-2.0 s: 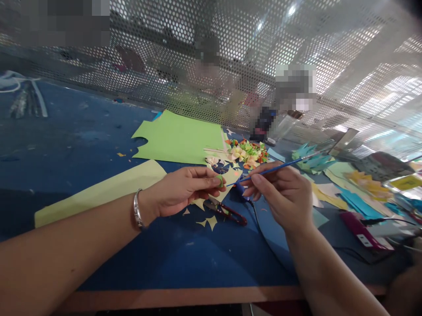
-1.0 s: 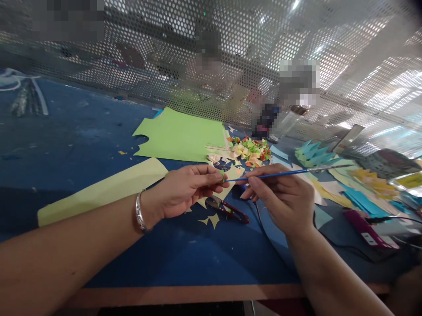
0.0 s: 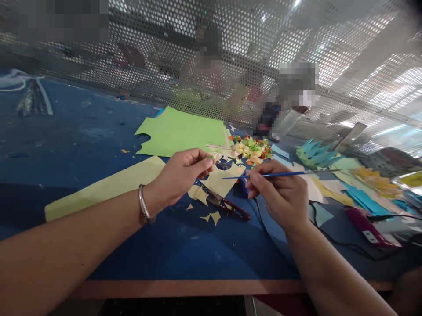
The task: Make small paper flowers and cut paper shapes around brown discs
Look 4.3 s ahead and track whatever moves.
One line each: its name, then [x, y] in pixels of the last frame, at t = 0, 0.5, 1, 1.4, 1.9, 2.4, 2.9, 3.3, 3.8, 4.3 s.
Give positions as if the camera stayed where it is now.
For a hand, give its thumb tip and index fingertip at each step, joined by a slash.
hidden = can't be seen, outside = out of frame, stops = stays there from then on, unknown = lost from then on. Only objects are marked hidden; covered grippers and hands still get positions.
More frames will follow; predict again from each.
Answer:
small green paper piece: [212, 162] [201, 187] [190, 215] stops
thin blue paintbrush: [274, 175] [242, 186] [232, 199] [229, 206] [224, 223] stops
small yellow paper circle: hidden hidden hidden hidden [202, 166] [220, 180] [227, 180] [225, 182] [226, 182] [225, 187]
small pointed yellow paper scrap: [198, 194] [203, 205] [199, 195] [202, 197] [199, 209] stops
left hand: [218, 161]/[215, 167] [213, 199]/[210, 203] [196, 190]/[193, 188] [198, 195]/[197, 191] [211, 174]/[201, 165] [229, 186]/[222, 177] [232, 184]/[234, 185] [232, 189]/[235, 184] [231, 185]/[231, 188] [221, 190]/[220, 193]
right hand: [251, 174]/[249, 182] [234, 196]/[241, 207] [231, 208]/[247, 213] [230, 212]/[247, 215] [225, 212]/[240, 217] [228, 193]/[222, 190] [232, 186]/[231, 187] [232, 185]/[232, 187] [231, 184]/[234, 185] [229, 187]/[231, 190]

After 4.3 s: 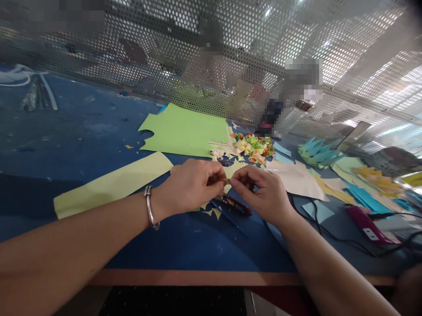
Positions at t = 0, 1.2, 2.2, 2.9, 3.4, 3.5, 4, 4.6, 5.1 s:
left hand: [224, 185]/[223, 188] [227, 188]/[226, 183] [237, 177]/[225, 177] [246, 182]/[239, 174] [243, 184]/[240, 177] [243, 182]/[239, 177] [232, 180]/[228, 176] [241, 186]/[234, 183] [242, 184]/[232, 189]
right hand: [232, 182]/[234, 185] [235, 191]/[239, 193] [233, 185]/[229, 184] [237, 179]/[237, 181] [236, 178]/[238, 179] [235, 178]/[237, 178] [234, 180]/[233, 178] [235, 179]/[235, 181] [235, 179]/[236, 182]

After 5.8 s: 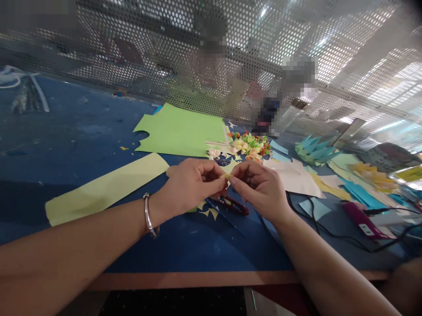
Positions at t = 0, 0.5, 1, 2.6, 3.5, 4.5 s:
small green paper piece: [190, 209] [190, 209] [190, 209] [194, 205] [221, 182] [223, 179]
small yellow paper circle: [228, 177] [227, 176] [228, 179] [224, 183] stops
left hand: [235, 182]/[228, 187] [233, 181]/[228, 184] [235, 175]/[230, 184] [188, 205]/[187, 208] [226, 181]/[224, 175] [222, 174]/[218, 170]

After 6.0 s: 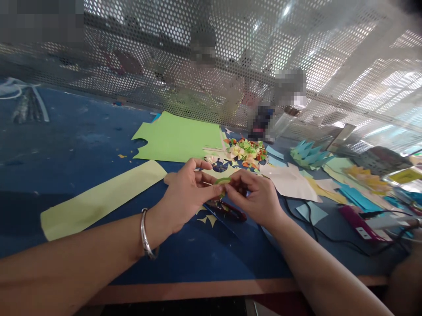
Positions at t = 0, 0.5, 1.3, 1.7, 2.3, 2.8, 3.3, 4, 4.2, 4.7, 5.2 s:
small green paper piece: [223, 182] [223, 183] [220, 179] [220, 179] [228, 186] [223, 174] [228, 179] [210, 164] [209, 163] [205, 159] [207, 160]
small yellow paper circle: [223, 187] [223, 191] [221, 187] [220, 187] [231, 191] [227, 179] [227, 184] [213, 166] [211, 165] [207, 161] [210, 161]
yellow paper sheet with scalloped cutouts: [221, 175] [221, 175] [221, 175] [221, 175] [221, 175] [221, 175] [221, 175] [217, 184] [215, 185] [199, 182] [200, 180]
left hand: [230, 188]/[212, 170] [227, 185]/[209, 174] [225, 184]/[213, 178] [226, 182]/[212, 175] [227, 190]/[234, 184] [221, 180]/[230, 170] [223, 187]/[231, 186] [209, 165]/[214, 163] [209, 165]/[215, 161] [206, 160]/[211, 157] [205, 160]/[207, 159]
right hand: [227, 187]/[230, 190] [226, 188]/[230, 191] [226, 184]/[225, 189] [226, 185]/[225, 189] [232, 179]/[234, 188] [235, 176]/[236, 183] [234, 177]/[237, 185] [228, 190]/[229, 194] [226, 191]/[226, 193] [221, 193]/[216, 192] [235, 187]/[239, 183]

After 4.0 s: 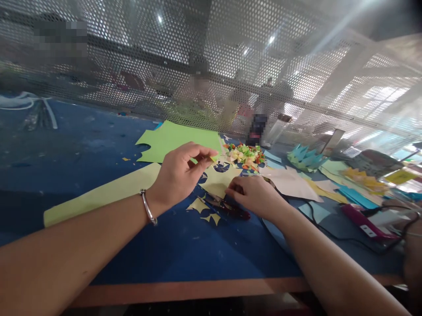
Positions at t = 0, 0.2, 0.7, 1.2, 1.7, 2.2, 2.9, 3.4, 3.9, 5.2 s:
small green paper piece: [212, 159] [212, 158] [208, 154] [209, 155] [202, 152] [204, 154] [195, 148] [199, 162] [202, 152] [206, 148]
small yellow paper circle: [215, 161] [214, 160] [210, 156] [212, 157] [205, 153] [206, 156] [197, 148] [200, 152] [203, 156] [207, 152]
yellow paper sheet with scalloped cutouts: [219, 181] [217, 180] [203, 177] [204, 175] [207, 168] [234, 144] [211, 167] [211, 174] stops
blue hot glue gun: hidden hidden [227, 175] [231, 174] [238, 160] [265, 139] [236, 158] [240, 154] [248, 148] [252, 152]
left hand: [212, 160]/[216, 158] [211, 160]/[217, 157] [208, 156]/[213, 152] [207, 156]/[210, 154] [200, 152]/[201, 151] [202, 155]/[202, 153] [196, 148]/[193, 146] [201, 160]/[196, 160] [201, 156]/[199, 151] [203, 152]/[198, 150]
right hand: [230, 189]/[232, 193] [228, 189]/[229, 192] [223, 191]/[218, 190] [237, 187]/[240, 183] [244, 170]/[247, 168] [257, 151]/[261, 153] [232, 174]/[241, 180] [235, 169]/[243, 175] [240, 167]/[248, 176] [241, 169]/[248, 184]

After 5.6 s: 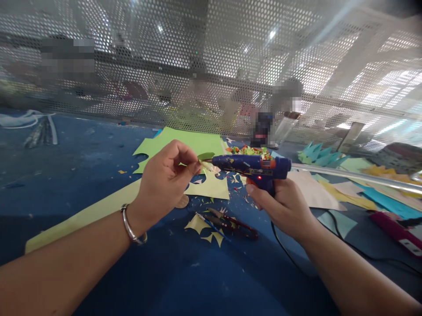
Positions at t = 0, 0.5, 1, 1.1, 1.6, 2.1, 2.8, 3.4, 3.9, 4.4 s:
small green paper piece: [204, 158] [204, 157] [204, 156] [204, 156] [203, 154] [200, 157] [209, 173] [218, 190] [222, 192] [223, 192]
small yellow paper circle: [206, 165] [207, 165] [206, 164] [206, 164] [206, 161] [203, 165] [210, 178] [214, 196] hidden hidden
blue hot glue gun: [256, 166] [257, 166] [257, 166] [257, 166] [259, 164] [248, 165] [231, 194] [233, 200] stops
left hand: [202, 163]/[195, 163] [201, 164]/[194, 165] [203, 162]/[193, 165] [203, 162]/[193, 166] [202, 162]/[190, 165] [205, 162]/[199, 151] [211, 180]/[207, 174] [219, 193]/[219, 189] [225, 196]/[225, 189] [225, 195]/[222, 192]
right hand: [247, 185]/[252, 198] [251, 186]/[256, 201] [254, 185]/[267, 204] [253, 185]/[268, 205] [253, 184]/[265, 201] [244, 181]/[258, 192] [236, 199]/[256, 212] [227, 197]/[228, 192] [232, 197]/[231, 201] [230, 194]/[228, 202]

